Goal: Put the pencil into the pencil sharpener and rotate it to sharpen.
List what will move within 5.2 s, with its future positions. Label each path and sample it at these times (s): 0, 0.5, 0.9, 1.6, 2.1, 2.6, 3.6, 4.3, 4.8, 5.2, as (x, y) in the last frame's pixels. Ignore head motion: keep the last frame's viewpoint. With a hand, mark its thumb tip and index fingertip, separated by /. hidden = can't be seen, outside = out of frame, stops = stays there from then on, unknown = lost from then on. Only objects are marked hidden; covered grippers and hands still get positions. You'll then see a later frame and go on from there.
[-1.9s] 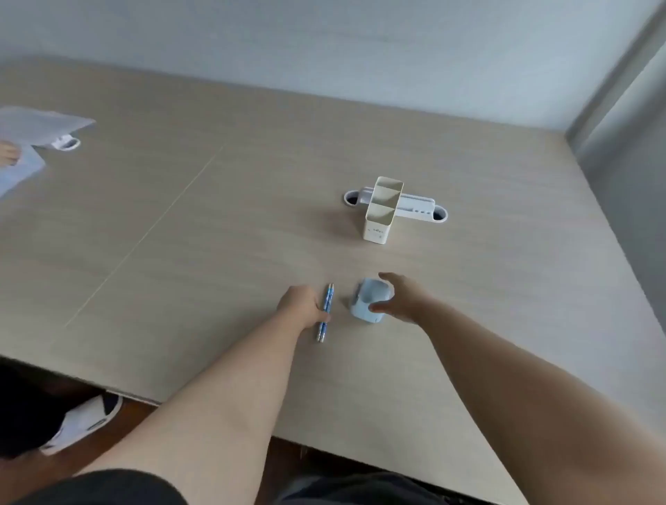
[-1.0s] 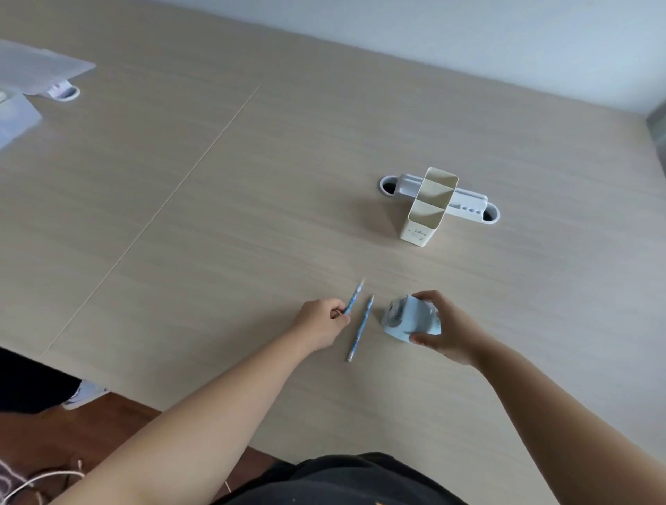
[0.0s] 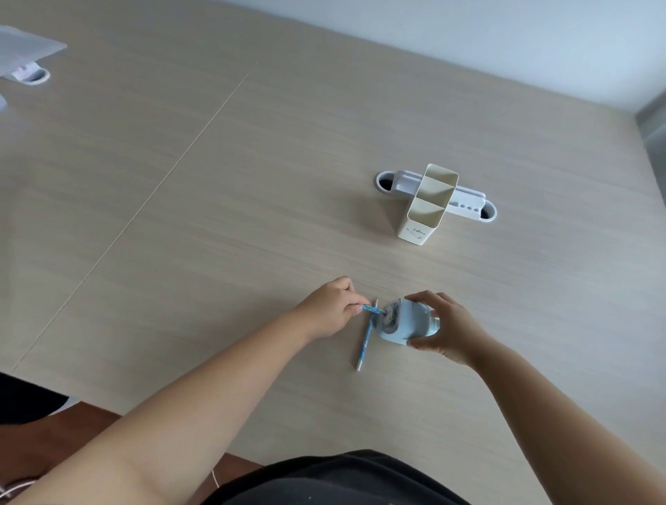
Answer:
blue patterned pencil: (364, 307) (380, 310) (372, 303) stops
light blue crank pencil sharpener: (407, 322) (406, 320) (408, 320) (410, 325) (414, 329) stops
left hand: (360, 304)/(369, 303) (375, 308)/(383, 306) (376, 318)/(386, 282) (408, 343)/(417, 303) (408, 346)/(420, 308) stops
right hand: (410, 345)/(406, 301) (408, 346)/(408, 299) (408, 355)/(415, 294) (436, 341)/(435, 340) (458, 311)/(454, 328) (459, 328)/(455, 341) (460, 317)/(459, 328) (443, 332)/(444, 337) (442, 357)/(441, 362) (443, 347)/(440, 351)

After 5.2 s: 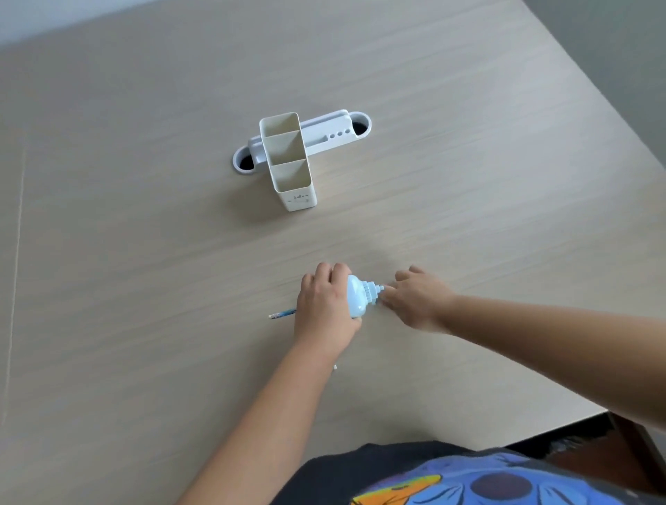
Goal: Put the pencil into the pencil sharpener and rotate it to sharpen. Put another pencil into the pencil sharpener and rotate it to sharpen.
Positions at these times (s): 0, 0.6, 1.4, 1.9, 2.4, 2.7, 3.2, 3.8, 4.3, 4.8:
blue patterned pencil: (285, 312) (285, 312) (285, 312) (285, 312) (292, 319) (224, 308) (255, 276) (295, 271) stops
blue patterned pencil: (335, 368) (335, 368) (335, 368) (335, 368) (335, 368) (335, 368) (335, 368) (335, 368) (287, 354) (255, 345)
light blue crank pencil sharpener: (352, 297) (353, 297) (355, 298) (343, 303) (337, 302) stops
left hand: (353, 315)/(345, 281) (356, 317)/(345, 280) (357, 318)/(349, 274) (320, 327)/(302, 289) (280, 313)/(287, 312) (211, 330)/(216, 327) (259, 294)/(251, 275) (296, 315)/(273, 315) (302, 358)/(292, 359) (241, 351)/(244, 344)
right hand: (386, 295)/(387, 298) (389, 305)/(396, 311) (385, 313)/(402, 313) (356, 329)/(334, 269) (334, 326)/(324, 278) stops

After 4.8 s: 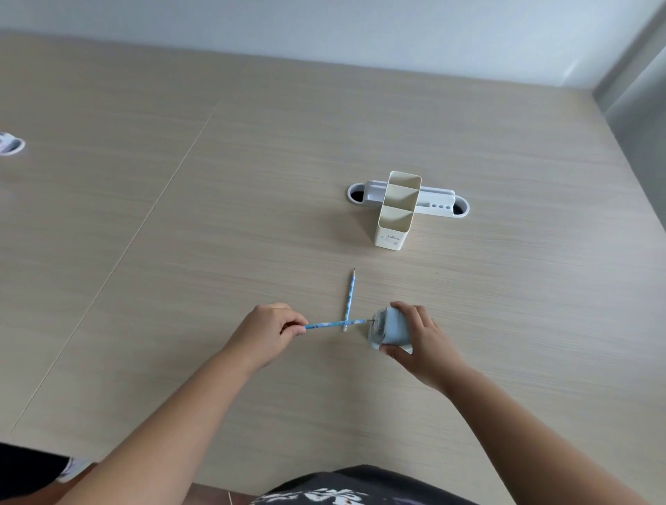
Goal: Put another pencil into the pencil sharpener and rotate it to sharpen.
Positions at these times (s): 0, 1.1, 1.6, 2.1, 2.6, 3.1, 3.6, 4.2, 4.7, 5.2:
blue patterned pencil: (328, 324) (350, 321) (342, 318) stops
light blue crank pencil sharpener: (390, 328) (391, 329) (403, 330) (402, 331) (404, 331) (406, 331) (409, 330) (408, 331) stops
left hand: (301, 328)/(305, 325) (343, 322)/(347, 303) (397, 348)/(405, 302) (398, 348)/(404, 308) (396, 345)/(404, 309) (396, 347)/(404, 311) (401, 347)/(405, 312) stops
right hand: (381, 347)/(391, 303) (380, 350)/(390, 299) (431, 364)/(427, 355) (438, 308)/(437, 313) (440, 307)/(441, 311) (443, 307)/(441, 314) (450, 322)/(447, 328) (441, 306)/(442, 316) (442, 306)/(446, 312) (434, 339)/(435, 336)

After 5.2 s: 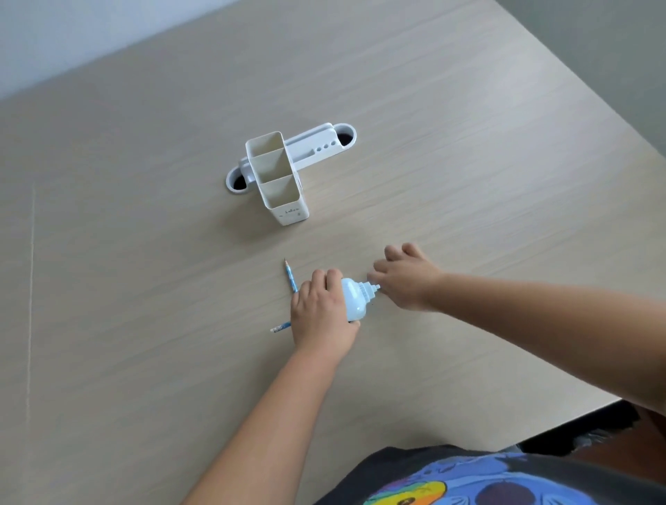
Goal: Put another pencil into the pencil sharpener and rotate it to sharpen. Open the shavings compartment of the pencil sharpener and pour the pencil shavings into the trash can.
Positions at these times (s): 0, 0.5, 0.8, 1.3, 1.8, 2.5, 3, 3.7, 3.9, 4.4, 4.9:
blue patterned pencil: (283, 327) (283, 327) (283, 327) (283, 327) (283, 327) (301, 310) (224, 328) (293, 293) (293, 292) (286, 293) (286, 293)
left hand: (355, 317)/(338, 281) (352, 317)/(339, 280) (354, 316)/(339, 280) (352, 314)/(339, 280) (352, 316)/(340, 274) (292, 331)/(292, 316) (210, 359)/(208, 351) (300, 314)/(287, 311) (302, 315)/(287, 311) (347, 314)/(337, 281) (346, 319)/(343, 283)
right hand: (381, 288)/(382, 284) (389, 303)/(392, 307) (367, 258)/(379, 258) (377, 267)/(388, 270) (381, 300)/(389, 296) (316, 329)/(311, 298) (320, 329)/(312, 300) (317, 327)/(313, 299) (316, 331)/(308, 293) (373, 337)/(366, 334) (361, 329)/(360, 285)

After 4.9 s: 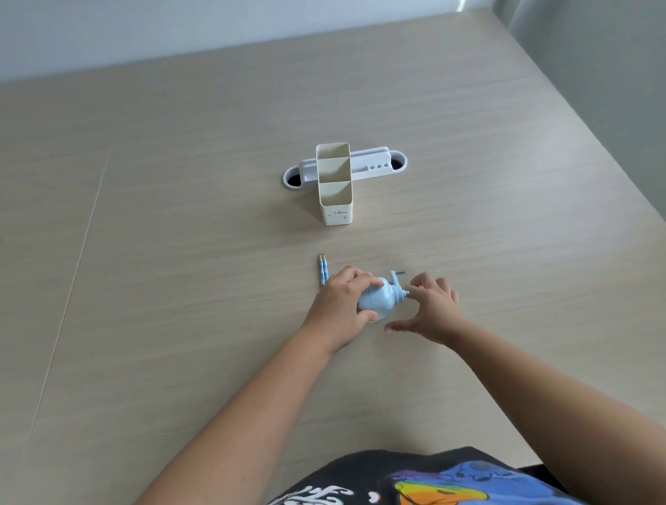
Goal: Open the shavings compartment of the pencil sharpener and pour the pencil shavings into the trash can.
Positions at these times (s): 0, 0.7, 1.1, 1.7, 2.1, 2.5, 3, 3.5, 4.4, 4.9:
light blue crank pencil sharpener: (376, 298) (373, 299) (369, 298) (351, 294) stops
translucent blue shavings drawer: hidden (393, 309) (463, 320) outside outside outside (585, 496) (560, 465) (564, 457) outside
left hand: (376, 314)/(380, 281) (375, 314)/(380, 283) (375, 313)/(380, 285) (583, 453)/(591, 424) (597, 461)/(632, 434) (587, 457)/(624, 433) (590, 456)/(624, 432) (588, 458)/(621, 430) (584, 458)/(622, 431) (583, 463)/(617, 434)
right hand: (383, 329)/(389, 291) (387, 322)/(387, 281) (467, 347)/(480, 308) outside outside outside outside/(598, 488) (556, 485)/(555, 465) (561, 483)/(553, 455) outside

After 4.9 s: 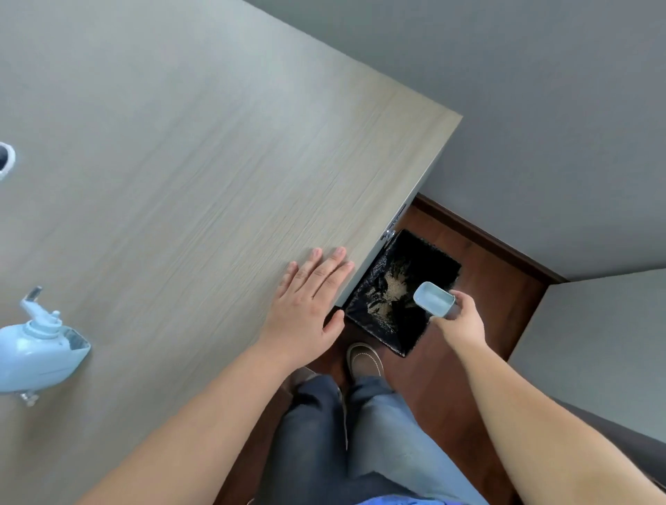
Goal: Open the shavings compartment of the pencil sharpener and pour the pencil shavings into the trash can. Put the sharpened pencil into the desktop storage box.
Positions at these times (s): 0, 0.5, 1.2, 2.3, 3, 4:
blue patterned pencil: (32, 397) (32, 397) (32, 397) (32, 397) (20, 363) outside
blue patterned pencil: (27, 400) (27, 400) (27, 400) (27, 400) (7, 380) outside
light blue crank pencil sharpener: (37, 354) (37, 354) (50, 346) (10, 363) stops
translucent blue shavings drawer: (435, 300) (301, 218) (90, 312) hidden hidden hidden
left hand: (341, 310)/(348, 263) (128, 325)/(128, 288) (23, 388)/outside outside outside outside
right hand: (432, 320)/(450, 292) (308, 251)/(322, 192) (107, 322)/(84, 280) (35, 274)/(30, 273) outside outside

